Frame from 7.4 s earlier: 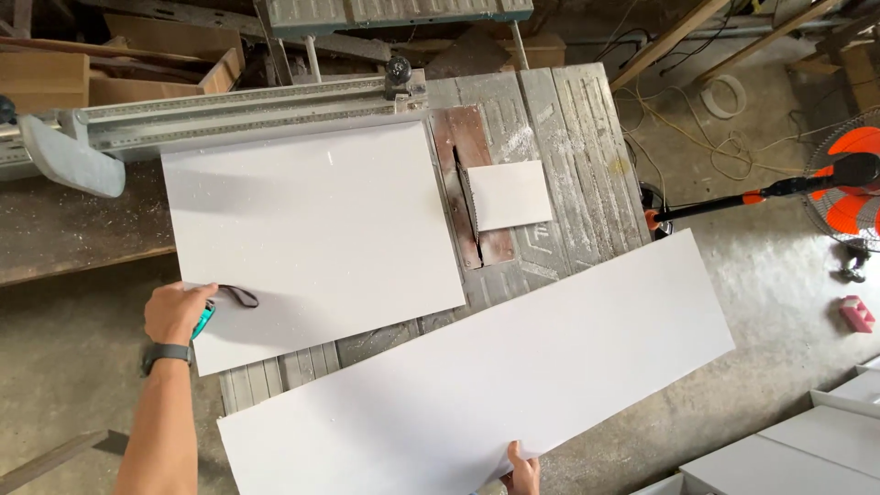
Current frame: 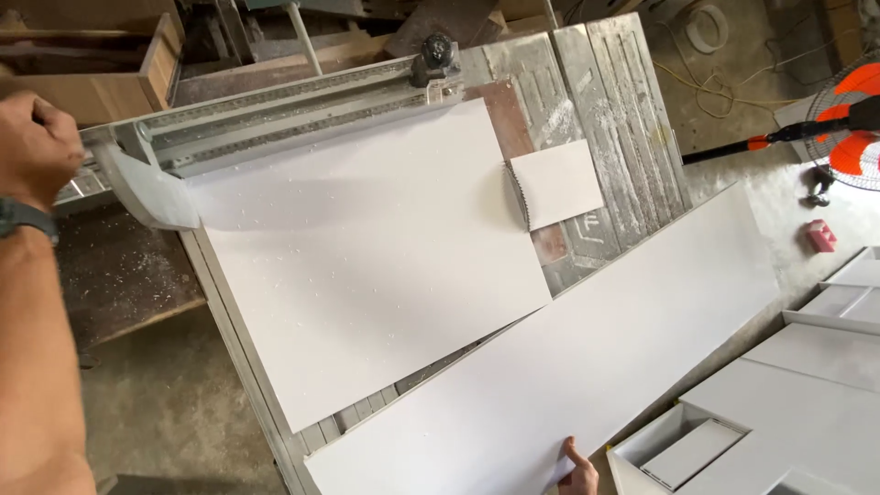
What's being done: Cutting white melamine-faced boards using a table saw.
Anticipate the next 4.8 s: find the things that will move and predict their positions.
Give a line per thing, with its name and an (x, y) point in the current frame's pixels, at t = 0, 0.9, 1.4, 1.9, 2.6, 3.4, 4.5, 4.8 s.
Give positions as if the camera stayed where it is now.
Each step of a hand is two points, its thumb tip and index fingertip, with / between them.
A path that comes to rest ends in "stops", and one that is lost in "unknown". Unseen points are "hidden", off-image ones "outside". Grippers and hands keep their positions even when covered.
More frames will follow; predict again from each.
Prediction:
wide white melamine board: (374, 254) (387, 252) (416, 285) (463, 329) (463, 329) (463, 329) (463, 329) (528, 386)
long white melamine board: (557, 360) (545, 354) (564, 354) (557, 345) (585, 351) (628, 328) (614, 260) (600, 264)
sliding saw carriage with aluminium fence: (268, 121) (272, 108) (256, 103) (263, 97) (271, 126) (317, 170) (314, 271) (314, 271)
right hand: (569, 437)/(563, 438) (548, 413)/(544, 414) (558, 419)/(552, 420) (560, 424)/(557, 431) (594, 445)/(590, 456) (657, 424)/(650, 430) (651, 324)/(657, 343) (647, 310)/(644, 322)

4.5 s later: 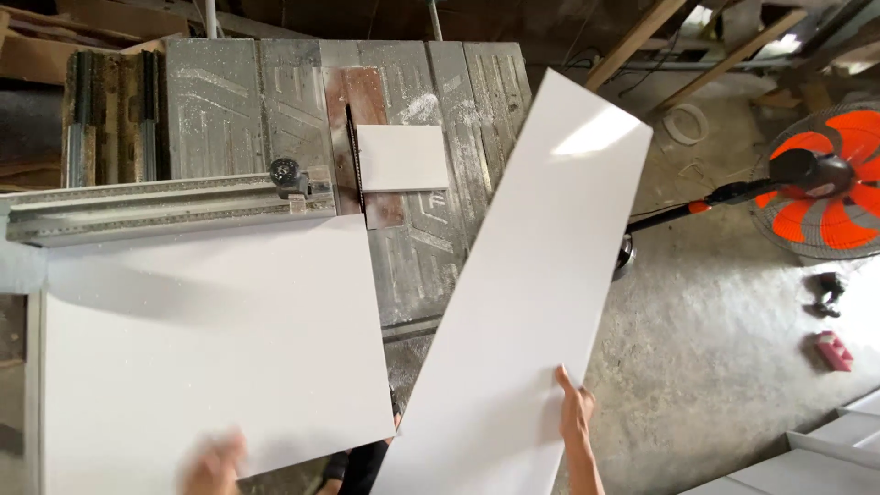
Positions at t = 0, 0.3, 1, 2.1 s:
wide white melamine board: (213, 360) (242, 393) (320, 480) outside
long white melamine board: (523, 296) (506, 299) (487, 297) (543, 269)
right hand: (559, 370)/(568, 395) (555, 354)/(557, 369) (526, 448)/(519, 454) (550, 457)/(517, 435)

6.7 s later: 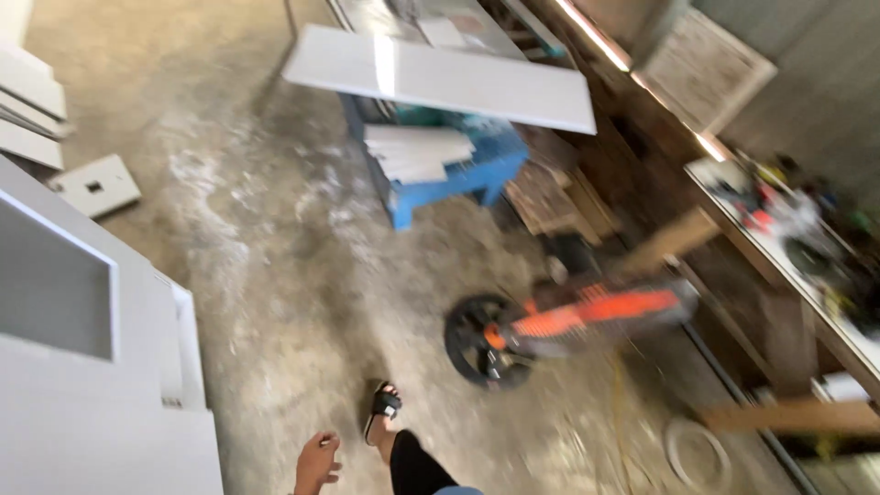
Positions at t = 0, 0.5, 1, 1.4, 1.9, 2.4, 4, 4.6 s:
long white melamine board: (443, 78) (443, 78) (443, 78) (475, 51) (430, 8) outside outside outside
right hand: (477, 452)/(474, 455) (415, 219)/(414, 231) (428, 121)/(420, 145) (423, 105)/(419, 121) (375, 56)/(375, 68) (358, 30)/(357, 38) outside outside

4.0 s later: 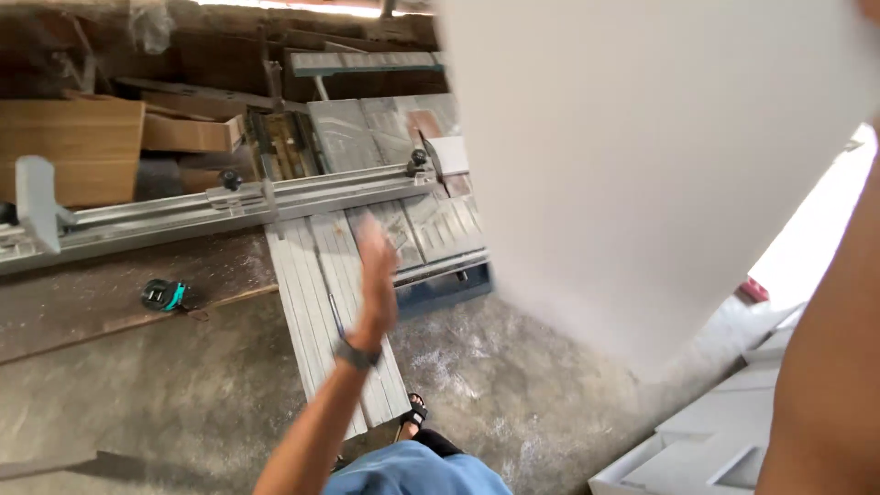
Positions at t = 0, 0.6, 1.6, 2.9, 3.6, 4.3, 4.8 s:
long white melamine board: (646, 151) (349, 352) (152, 318) (180, 371) (253, 336) (236, 321) (274, 306)
teal and black tape measure: (165, 294) (165, 294) (165, 294) (220, 351) (184, 344) (413, 350) (415, 338)
left hand: (371, 244)/(378, 250) (187, 423)/(219, 410) unknown
right hand: (815, 88)/(802, 56) (352, 406)/(315, 392) (269, 420)/(223, 418) (251, 386)/(260, 358) (173, 387)/(173, 357) (432, 346)/(426, 350) (424, 331)/(417, 338)

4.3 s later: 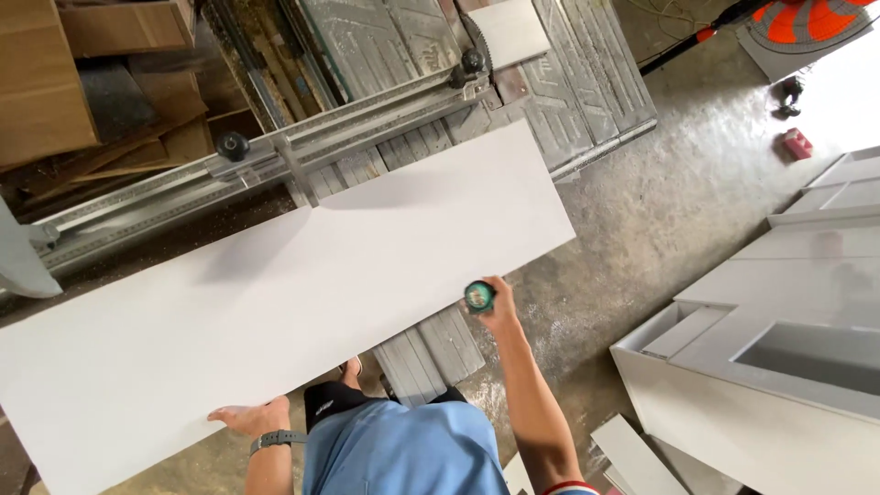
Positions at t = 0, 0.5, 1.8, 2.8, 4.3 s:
long white melamine board: (282, 305) (318, 280) (268, 269) (318, 250) (271, 266)
teal and black tape measure: (478, 296) (476, 280) (438, 278) (444, 268) (430, 279)
left hand: (207, 420)/(228, 394) (273, 355)/(265, 352) (252, 376)/(246, 315) (241, 366)/(218, 318) (168, 378)/(178, 379)
right hand: (490, 278)/(483, 281) (477, 260)/(470, 267) (444, 255)/(438, 264) (443, 246)/(440, 253) (426, 256)/(423, 265)

